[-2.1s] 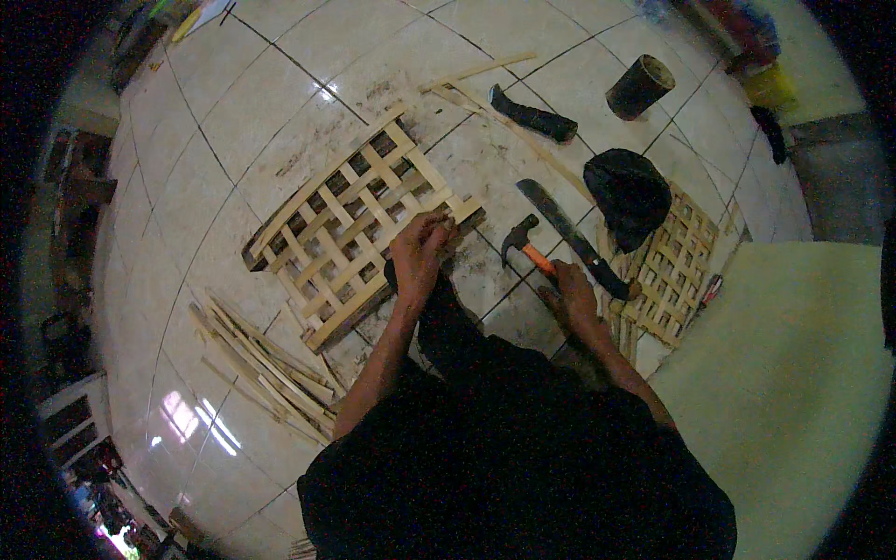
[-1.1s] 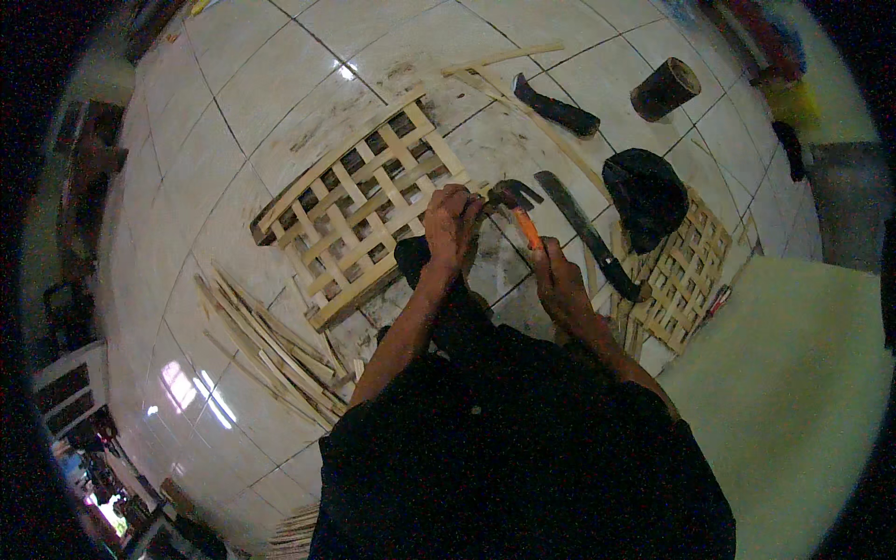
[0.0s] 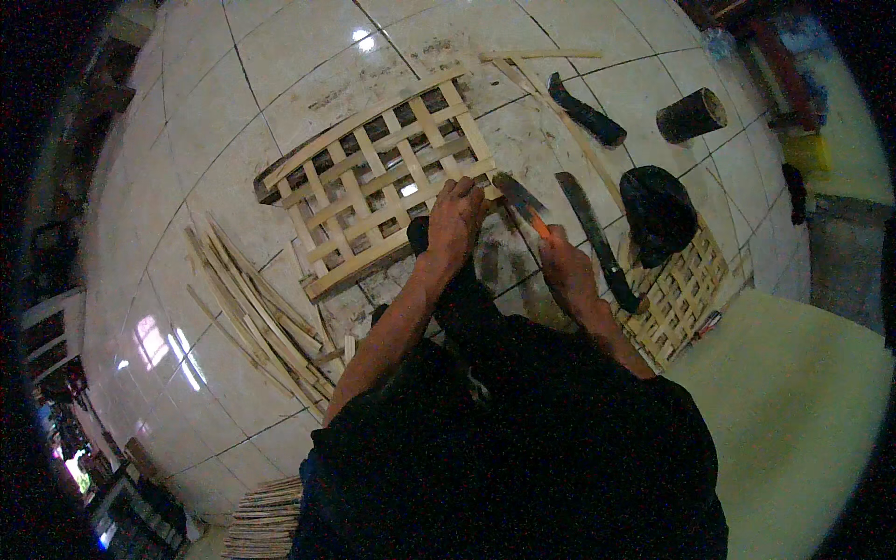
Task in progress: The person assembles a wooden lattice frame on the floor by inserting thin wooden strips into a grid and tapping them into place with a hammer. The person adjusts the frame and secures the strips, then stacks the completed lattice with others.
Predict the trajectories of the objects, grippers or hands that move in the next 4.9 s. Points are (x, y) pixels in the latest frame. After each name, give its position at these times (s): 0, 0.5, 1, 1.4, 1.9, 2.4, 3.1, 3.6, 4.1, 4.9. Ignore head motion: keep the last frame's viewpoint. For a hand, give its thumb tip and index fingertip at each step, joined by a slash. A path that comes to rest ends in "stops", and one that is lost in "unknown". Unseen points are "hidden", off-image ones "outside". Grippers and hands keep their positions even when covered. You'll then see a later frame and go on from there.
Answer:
claw hammer with orange handle: (538, 223) (530, 203) (553, 218) (562, 260) (527, 266) (527, 266) (527, 266) (527, 266) (556, 249) (385, 277)
left hand: (485, 208)/(482, 195) (480, 209)/(477, 201) (483, 210)/(477, 196) (445, 239)/(445, 220) (328, 289)/(310, 274) (333, 288)/(325, 272) (350, 290)/(327, 270) (471, 279)/(477, 254) (327, 288)/(321, 283) (335, 282)/(330, 278)
right hand: (543, 241)/(548, 236) (539, 233)/(542, 230) (543, 247)/(549, 240) (567, 274)/(573, 266) (662, 200)/(669, 197) (667, 190)/(674, 185) (673, 195)/(681, 186) (478, 263)/(473, 238) (568, 261)/(569, 247) (423, 275)/(425, 259)

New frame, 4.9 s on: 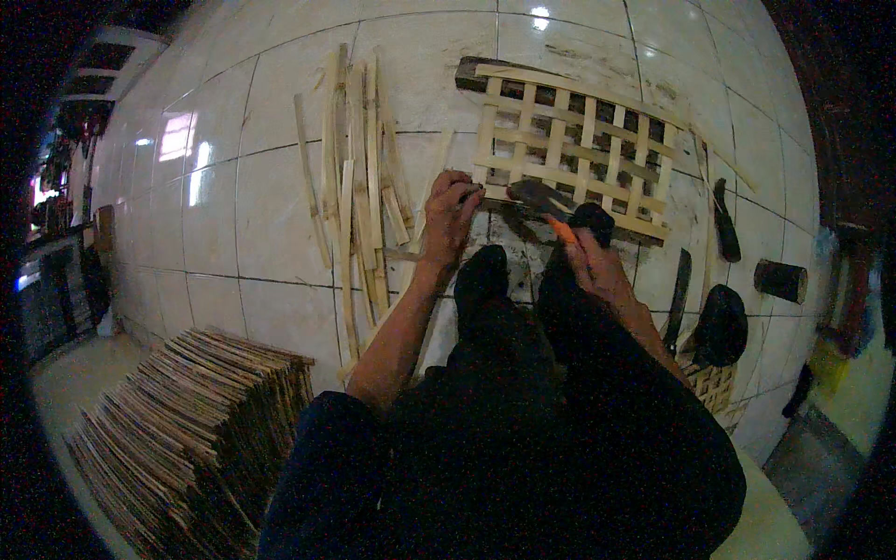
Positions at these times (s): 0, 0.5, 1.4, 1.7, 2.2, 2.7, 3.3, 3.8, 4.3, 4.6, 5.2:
claw hammer with orange handle: (560, 228) (532, 218) (526, 220) (542, 201) (512, 204) (530, 202) (640, 327) stops
left hand: (477, 195)/(475, 188) (476, 197)/(474, 190) (467, 178)/(449, 154) (466, 178)/(450, 154) (465, 179)/(450, 157) (458, 178)/(446, 158) (534, 205)/(549, 184) (540, 209)/(560, 192) (554, 216)/(565, 193) (584, 233)/(593, 212) (618, 235)/(616, 235)
right hand: (569, 249)/(572, 237) (537, 230)/(544, 226) (538, 227)/(543, 218) (544, 217)/(548, 207) (535, 219)/(539, 209) (542, 225)/(543, 211) (625, 335)/(630, 335) (707, 332)/(719, 327) (719, 338)/(723, 345) (732, 331)/(734, 333) (620, 234)/(607, 232)

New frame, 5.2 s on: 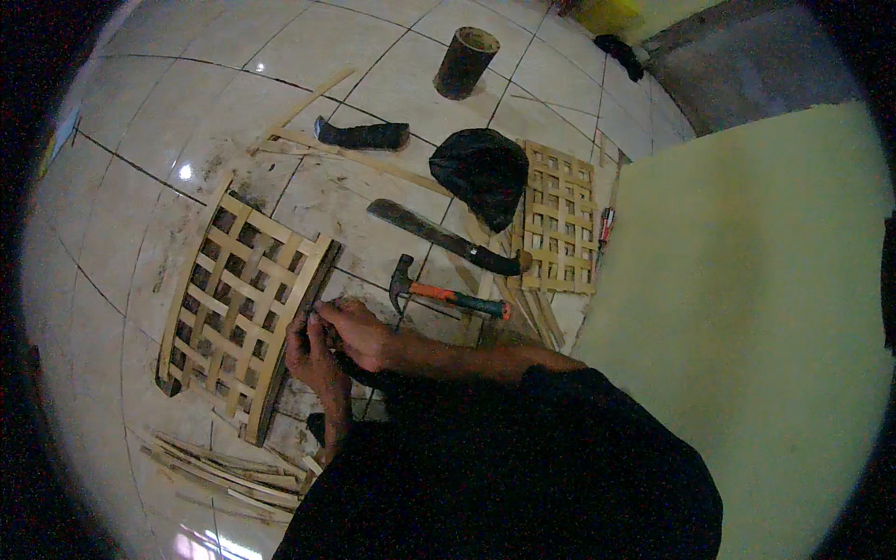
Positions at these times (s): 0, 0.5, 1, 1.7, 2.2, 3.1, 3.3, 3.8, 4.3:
claw hammer with orange handle: (437, 293) (425, 286) (423, 284) (331, 316) (336, 312) (332, 303) (325, 295) (306, 307) (345, 306)
left hand: (311, 317)/(313, 313) (283, 316)/(280, 313) (293, 320)/(286, 314) (301, 319)/(291, 314) (303, 319)/(294, 313) (267, 309)/(236, 296) stops
right hand: (317, 303)/(313, 316) (416, 293)/(417, 270) (428, 296)/(425, 281) (343, 327)/(337, 309) (348, 322)/(351, 307) (345, 317)/(347, 304) (342, 306)/(349, 293) (325, 314)/(338, 301) (362, 312)/(360, 298)

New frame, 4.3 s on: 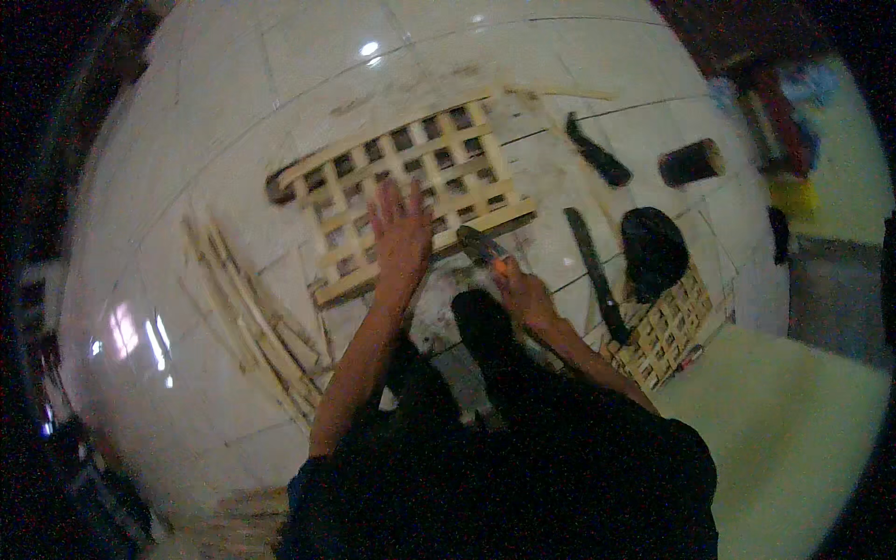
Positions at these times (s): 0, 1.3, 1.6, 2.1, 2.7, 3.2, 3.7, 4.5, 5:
claw hammer with orange handle: (497, 262) (549, 278) (549, 278) (549, 278) (547, 269) (531, 268) (449, 263) (450, 254) (447, 269)
woven bamboo lattice frame: (410, 193) (385, 201) (385, 201) (385, 201) (385, 201) (385, 201) (385, 201) (390, 195) (394, 197)
left hand: (424, 212)/(409, 182) (461, 318)/(460, 296) (492, 295)/(485, 283) (487, 266)/(489, 264) (390, 262)/(385, 256) (398, 259)/(394, 253) (399, 259)/(394, 251) (369, 230)/(345, 204) (368, 233)/(345, 205)
right hand: (501, 277)/(504, 265) (634, 222)/(639, 208) (518, 274)/(517, 250) (491, 295)/(485, 277) (564, 290)/(571, 278) (536, 287)/(532, 285) (460, 280)/(465, 276) (457, 276)/(456, 260) (457, 281)/(461, 272)

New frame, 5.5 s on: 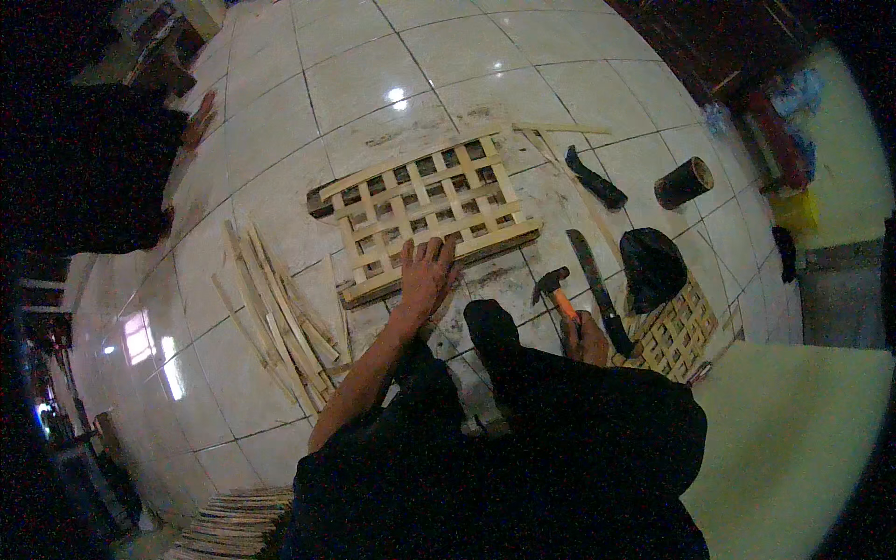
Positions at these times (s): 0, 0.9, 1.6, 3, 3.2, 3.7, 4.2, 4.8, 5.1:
claw hammer with orange handle: (563, 302) (564, 309) (564, 309) (564, 309) (564, 309) (568, 315) (576, 326) (584, 269) (530, 194)
woven bamboo lattice frame: (427, 214) (435, 207) (421, 210) (393, 129) (408, 189) (422, 236) (419, 235) (412, 228) (407, 226)
machete with dark handle: (599, 290) (602, 289) (535, 283) (590, 281) (602, 287) (582, 253) stops
left hand: (450, 264)/(448, 241) (446, 252)/(444, 233) (455, 251)/(448, 230) (348, 95)/(349, 84) (357, 114)/(353, 123) (397, 177)/(396, 175) (405, 182)/(400, 170) (401, 203)/(383, 177) (407, 212)/(385, 184)
right hand: (569, 323)/(575, 316) (595, 319)/(612, 306) (545, 331)/(555, 319) (592, 325)/(606, 311) (610, 318)/(621, 308) (573, 334)/(584, 320) (574, 338)/(580, 332) (570, 291)/(568, 291) (528, 209)/(519, 216)

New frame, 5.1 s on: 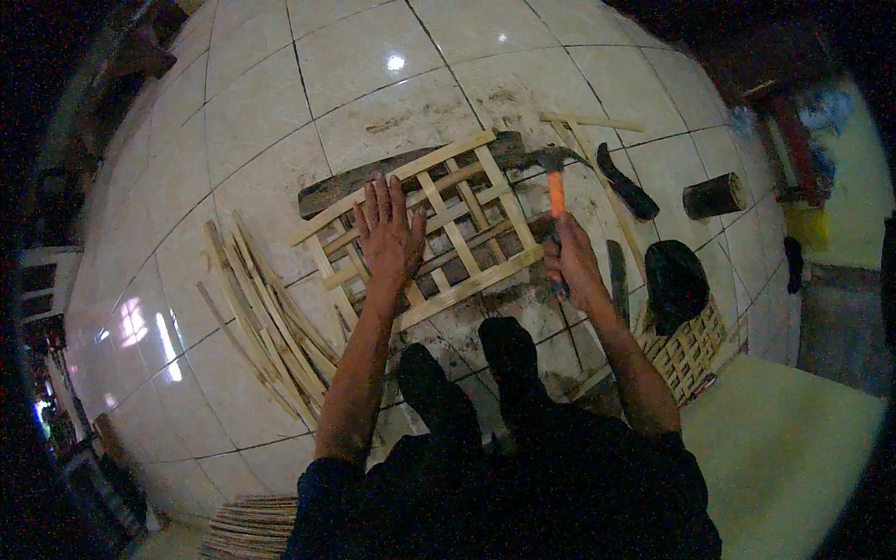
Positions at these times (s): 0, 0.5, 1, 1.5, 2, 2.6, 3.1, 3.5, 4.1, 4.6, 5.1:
claw hammer with orange handle: (557, 193) (514, 152) (539, 130) (500, 147) (452, 189) (511, 139) (425, 209) (502, 155) (511, 150) (501, 143) (497, 135)
left hand: (419, 212)/(393, 178) (419, 215)/(394, 181) (421, 212)/(396, 180) (423, 212)/(395, 179) (425, 212)/(391, 182) (388, 234)/(348, 214) (380, 235)/(342, 216) (323, 212)/(313, 220) (319, 192)/(311, 187) (391, 223)/(360, 196) (398, 221)/(367, 193)
right hand: (563, 221)/(549, 226) (521, 165)/(511, 178) (525, 159)/(526, 169) (503, 174)/(509, 175) (460, 196)/(462, 198) (491, 161)/(483, 178) (436, 220)/(442, 223) (497, 179)/(491, 184) (509, 168)/(510, 171) (497, 160)/(488, 173) (481, 167)/(490, 176)

